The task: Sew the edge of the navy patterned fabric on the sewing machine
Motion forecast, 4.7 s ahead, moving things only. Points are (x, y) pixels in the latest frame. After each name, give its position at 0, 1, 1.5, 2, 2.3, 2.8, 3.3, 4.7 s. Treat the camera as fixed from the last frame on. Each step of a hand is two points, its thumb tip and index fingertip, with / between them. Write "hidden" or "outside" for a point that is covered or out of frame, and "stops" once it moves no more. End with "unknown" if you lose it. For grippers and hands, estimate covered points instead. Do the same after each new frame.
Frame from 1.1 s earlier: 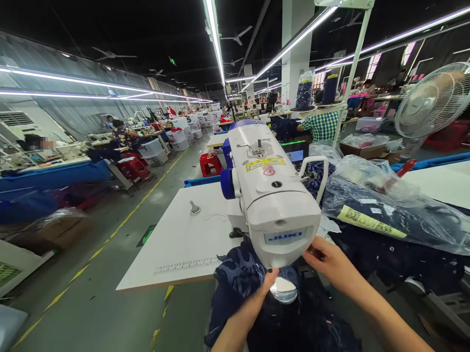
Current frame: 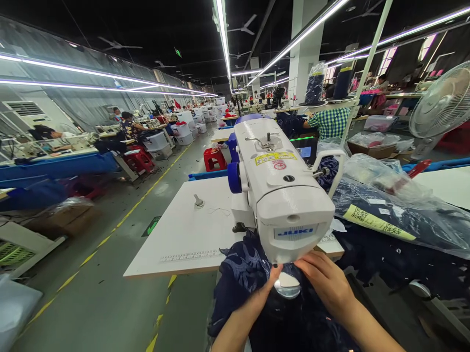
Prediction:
left hand: (269, 258)/(271, 248) (254, 253)/(262, 248) unknown
right hand: (307, 271)/(294, 265) (292, 260)/(288, 260) (287, 259)/(282, 252) (300, 259)/(295, 256) (300, 258)/(295, 255) (300, 258)/(296, 255) (299, 258)/(295, 255) (300, 259)/(300, 259)

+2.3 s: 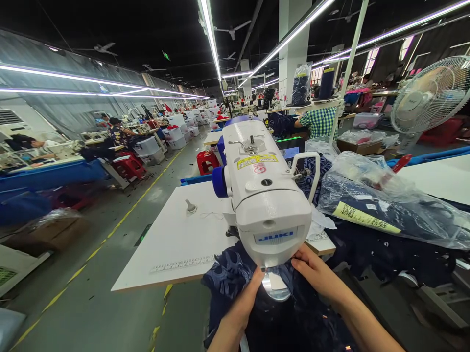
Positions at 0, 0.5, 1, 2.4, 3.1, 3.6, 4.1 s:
navy patterned fabric: (261, 298) (261, 300) (260, 302) (261, 300) (247, 307) (245, 316) (251, 319)
left hand: (266, 260)/(270, 253) (262, 258)/(265, 253) (262, 263)/(258, 250) (260, 263)/(260, 252) (231, 280)/(241, 266) (225, 288)/(232, 279) (232, 292)/(240, 287)
right hand: (291, 260)/(286, 256) (291, 259)/(287, 256) (290, 259)/(287, 257) (292, 260)/(292, 261) (288, 261)/(281, 251) (289, 260)/(282, 250) (324, 311)/(326, 323)

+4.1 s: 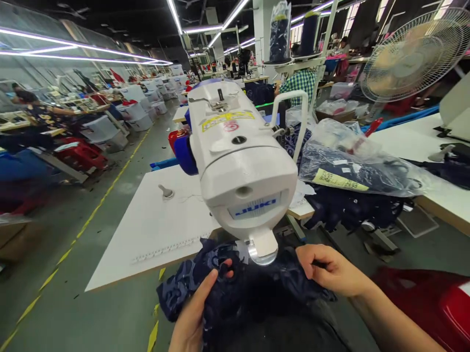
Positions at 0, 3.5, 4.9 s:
navy patterned fabric: (239, 288) (242, 264) (242, 268)
left hand: (218, 268)/(227, 262) (258, 236)/(256, 223) unknown
right hand: (305, 267)/(308, 278) (275, 222)/(276, 226) (263, 234)/(263, 232)

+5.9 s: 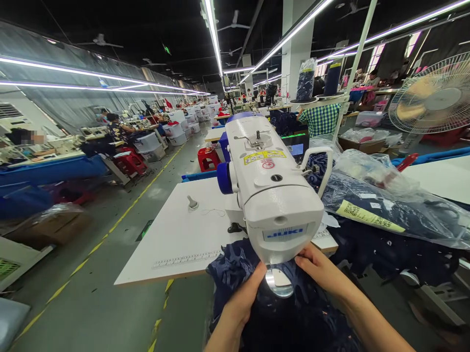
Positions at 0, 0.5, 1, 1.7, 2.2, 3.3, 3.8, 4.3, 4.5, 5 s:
navy patterned fabric: (263, 298) (264, 297) (264, 297) (259, 301) (252, 305) (254, 313) (256, 319) (256, 299) (259, 296) (263, 297)
left hand: (265, 256)/(263, 245) (265, 256)/(265, 246) (268, 257)/(262, 243) (259, 264)/(263, 263) (243, 269)/(254, 271) (246, 285)/(248, 303) (255, 301)/(261, 311) (262, 266)/(260, 264) (267, 266)/(262, 255) (269, 266)/(259, 250)
right hand: (296, 258)/(292, 255) (294, 257)/(291, 254) (294, 257)/(291, 255) (293, 257)/(290, 256) (290, 257)/(283, 245) (340, 317)/(335, 315) (285, 311)/(294, 329) (290, 258)/(301, 270) (293, 260)/(305, 271) (296, 280)/(303, 287)

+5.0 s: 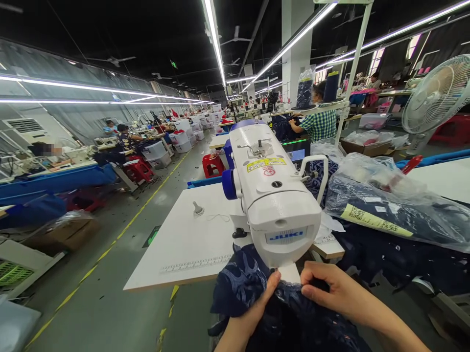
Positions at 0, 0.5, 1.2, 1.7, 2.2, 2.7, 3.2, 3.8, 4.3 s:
left hand: (274, 270)/(264, 254) (267, 264)/(264, 258) unknown
right hand: (300, 284)/(308, 291) (295, 266)/(306, 277) (297, 218)/(296, 215) (307, 215)/(302, 217) (302, 240)/(298, 244) (295, 263)/(294, 265) (307, 266)/(296, 264) (297, 274)/(285, 267) (284, 264)/(281, 250)

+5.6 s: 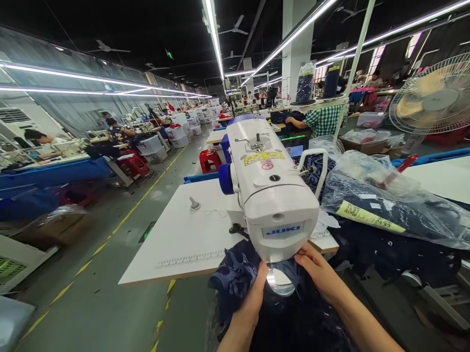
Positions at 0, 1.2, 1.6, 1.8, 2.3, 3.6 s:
navy patterned fabric: (266, 296) (267, 296) (262, 295) (261, 297) (252, 303) (262, 324)
left hand: (266, 257)/(254, 243) (266, 256)/(255, 244) (261, 261)/(261, 253) (253, 261)/(261, 264) (235, 274)/(246, 260) unknown
right hand: (295, 255)/(290, 252) (296, 254)/(293, 255) (294, 255)/(294, 259) (293, 256)/(292, 260) (290, 258)/(286, 254) (282, 321)/(273, 301)

